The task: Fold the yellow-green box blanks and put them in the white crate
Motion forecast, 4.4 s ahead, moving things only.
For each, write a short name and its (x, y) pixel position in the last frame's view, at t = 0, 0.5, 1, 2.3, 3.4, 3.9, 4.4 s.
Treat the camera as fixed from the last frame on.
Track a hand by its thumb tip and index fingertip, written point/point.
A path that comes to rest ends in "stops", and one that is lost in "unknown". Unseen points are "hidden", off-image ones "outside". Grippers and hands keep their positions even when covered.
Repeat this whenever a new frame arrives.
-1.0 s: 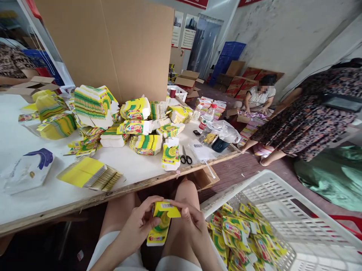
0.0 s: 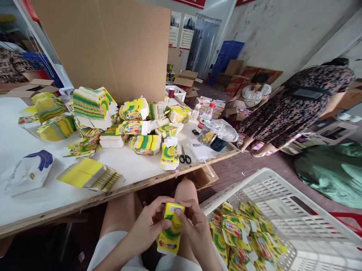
yellow-green box blank: (171, 227) (215, 226) hidden hidden hidden hidden hidden
yellow-green box blank: (169, 153) (171, 152) (182, 194) (165, 212) (163, 217) (163, 217) (160, 227)
left hand: (173, 222)/(175, 202) (167, 164)/(172, 161) (164, 209)/(169, 202) (163, 209)/(158, 189) (164, 234)/(167, 204) (163, 229)/(165, 205) (163, 227)/(164, 204)
right hand: (179, 209)/(177, 203) (203, 212)/(202, 208) (195, 202)/(182, 196) (170, 210)/(171, 205) unknown

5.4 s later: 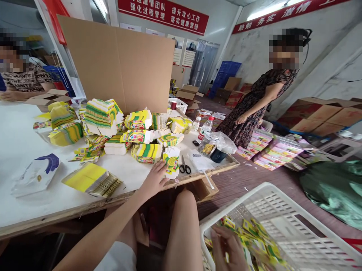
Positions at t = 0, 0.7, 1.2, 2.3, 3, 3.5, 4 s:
yellow-green box blank: (171, 163) (184, 211) (164, 226) (167, 241) (166, 242) (165, 240) (232, 229)
left hand: (168, 176)/(171, 165) (159, 229)/(171, 215) (162, 217)/(172, 212) (167, 243)/(167, 212) (166, 238)/(170, 212) (166, 235)/(169, 211) (173, 196)/(166, 180)
right hand: (215, 233)/(213, 231) (185, 218)/(183, 212) (172, 223)/(172, 215) (179, 225)/(174, 229) (171, 230)/(172, 214) (173, 224)/(172, 211) (223, 228)/(222, 223)

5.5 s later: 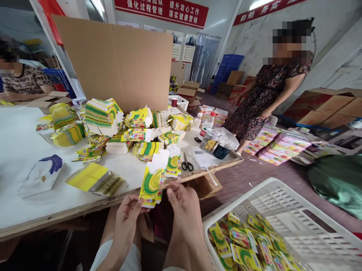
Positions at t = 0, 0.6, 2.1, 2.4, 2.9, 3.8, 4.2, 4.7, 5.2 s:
yellow-green box blank: (153, 179) (154, 213) (162, 229) (162, 228) (160, 227) (225, 235) hidden hidden hidden
yellow-green box blank: (173, 161) (173, 161) (173, 161) (173, 161) (173, 161) (173, 161) (187, 185) (172, 214) (170, 213)
left hand: (145, 200)/(143, 200) (149, 209)/(159, 209) (161, 219)/(163, 201) (162, 220)/(164, 201) (159, 218)/(160, 200) (170, 177)/(175, 167) (168, 205)/(180, 198) (167, 206)/(177, 197) (169, 209)/(178, 208)

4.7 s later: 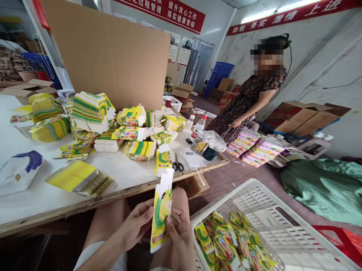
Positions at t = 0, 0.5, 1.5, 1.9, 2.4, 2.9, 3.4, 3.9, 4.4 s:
yellow-green box blank: (161, 212) (159, 212) (159, 229) (157, 228) (157, 233) (181, 228) (205, 230) hidden hidden
yellow-green box blank: (163, 160) (163, 160) (163, 160) (163, 160) (163, 160) (163, 160) (164, 159) (170, 204) (151, 214)
left hand: (157, 205)/(167, 196) (158, 208)/(167, 206) (157, 229)/(156, 202) (158, 223)/(161, 206) (159, 226)/(161, 205) (180, 222)/(186, 200) (161, 168)/(165, 167) (153, 218)/(155, 196) (152, 206)/(161, 200)
right hand: (166, 215)/(167, 209) (164, 218)/(163, 213) (167, 217)/(165, 216) (170, 210)/(166, 205) (161, 221)/(161, 205) (189, 212)/(186, 207) (192, 215)/(189, 213) (174, 210)/(171, 204) (157, 217)/(157, 209)

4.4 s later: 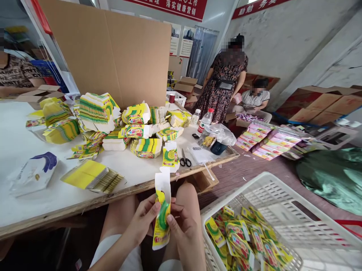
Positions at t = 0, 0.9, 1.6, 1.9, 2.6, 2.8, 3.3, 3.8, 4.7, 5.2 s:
yellow-green box blank: (162, 211) (166, 207) (168, 229) (168, 226) (164, 225) (162, 223) (217, 214) hidden hidden hidden
yellow-green box blank: (170, 156) (170, 156) (170, 156) (170, 156) (170, 156) (170, 156) (170, 156) (176, 169) (163, 208) (166, 213)
left hand: (162, 202)/(171, 197) (169, 207)/(168, 206) (169, 234)/(166, 213) (166, 227)/(166, 196) (165, 221)/(165, 198) (162, 220)/(162, 196) (176, 198)/(178, 177) (161, 188)/(170, 180) (162, 206)/(168, 203) (163, 210)/(155, 192)
right hand: (168, 213)/(167, 205) (169, 211)/(170, 217) (176, 211)/(174, 215) (179, 208)/(175, 195) (171, 214)/(169, 198) (169, 210)/(167, 196) (213, 210)/(212, 204) (197, 204)/(189, 200) (167, 217)/(165, 217) (172, 214)/(174, 201)

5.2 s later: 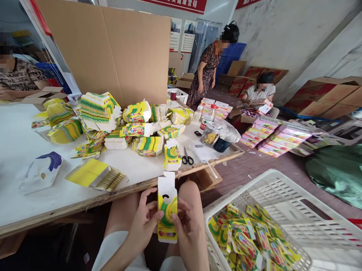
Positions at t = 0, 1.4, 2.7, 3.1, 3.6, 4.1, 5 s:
yellow-green box blank: (167, 211) (162, 227) (195, 218) hidden hidden hidden hidden
yellow-green box blank: (173, 155) (173, 155) (173, 155) (172, 154) (187, 193) (161, 216) (166, 207)
left hand: (164, 208)/(156, 190) (164, 223)/(168, 205) (183, 204)/(187, 188) (175, 167)/(175, 162) (165, 226)/(178, 223) (152, 216)/(172, 200) (166, 204)/(161, 189)
right hand: (173, 212)/(176, 199) (174, 217)/(171, 201) (202, 206)/(198, 203) (201, 214)/(197, 212) (192, 204)/(189, 201) (171, 212)/(168, 210) (170, 210)/(170, 211)

